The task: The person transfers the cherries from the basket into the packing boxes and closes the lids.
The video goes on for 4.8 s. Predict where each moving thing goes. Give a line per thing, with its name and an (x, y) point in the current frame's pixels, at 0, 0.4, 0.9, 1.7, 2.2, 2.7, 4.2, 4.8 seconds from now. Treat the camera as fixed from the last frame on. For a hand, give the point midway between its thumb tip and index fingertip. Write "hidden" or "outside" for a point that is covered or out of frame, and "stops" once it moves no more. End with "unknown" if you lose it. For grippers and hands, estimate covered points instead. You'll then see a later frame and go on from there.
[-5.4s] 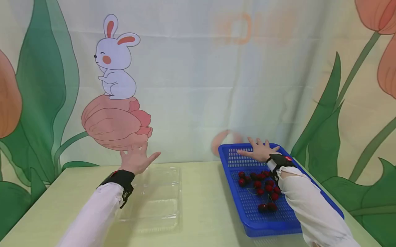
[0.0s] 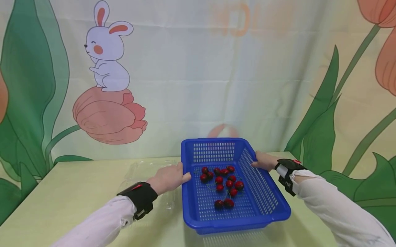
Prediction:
left hand: (183, 164) (181, 162) (180, 161) (180, 161) (181, 161) (181, 162) (207, 165) (213, 164)

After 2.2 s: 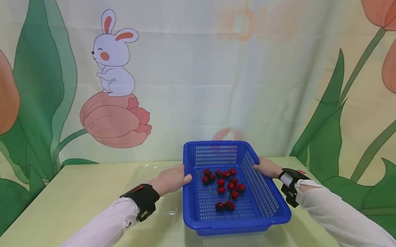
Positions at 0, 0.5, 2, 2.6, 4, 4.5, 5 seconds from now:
left hand: (184, 165) (185, 165) (211, 169) (217, 168) unknown

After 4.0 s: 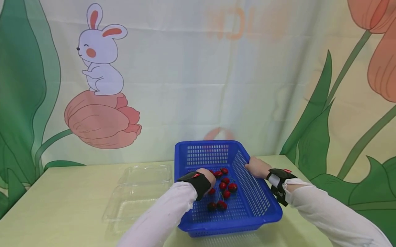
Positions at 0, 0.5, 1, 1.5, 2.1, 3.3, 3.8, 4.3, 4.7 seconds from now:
pair of red cherries: hidden (209, 189) (209, 182) (214, 176) (212, 170) (203, 163) (197, 161) (194, 163) (188, 162)

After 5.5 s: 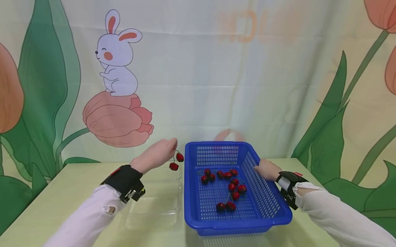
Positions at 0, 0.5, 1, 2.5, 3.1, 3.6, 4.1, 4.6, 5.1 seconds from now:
pair of red cherries: (177, 162) (163, 168) (154, 178) (140, 193) (140, 194) (144, 195) stops
left hand: (173, 148) (160, 154) (154, 162) (143, 178) (142, 179) (145, 180) (150, 173) (161, 164) (182, 161)

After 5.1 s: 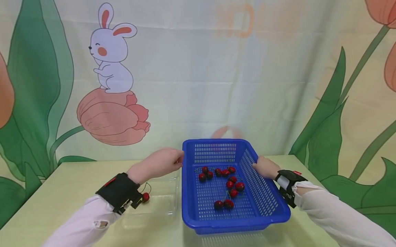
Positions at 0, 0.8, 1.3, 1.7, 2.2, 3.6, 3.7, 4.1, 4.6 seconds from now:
left hand: (180, 160) (206, 162) (213, 165) (216, 165) (220, 164) (224, 170) (223, 171) (220, 176) (220, 183)

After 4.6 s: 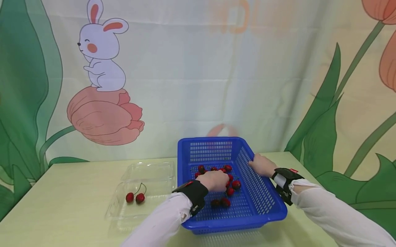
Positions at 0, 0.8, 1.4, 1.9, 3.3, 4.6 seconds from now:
pair of dark red cherries: (220, 203) (220, 203) (220, 203) (221, 205) (227, 194) (226, 178)
left hand: (216, 182) (216, 185) (215, 187) (218, 188) (224, 176) (220, 161)

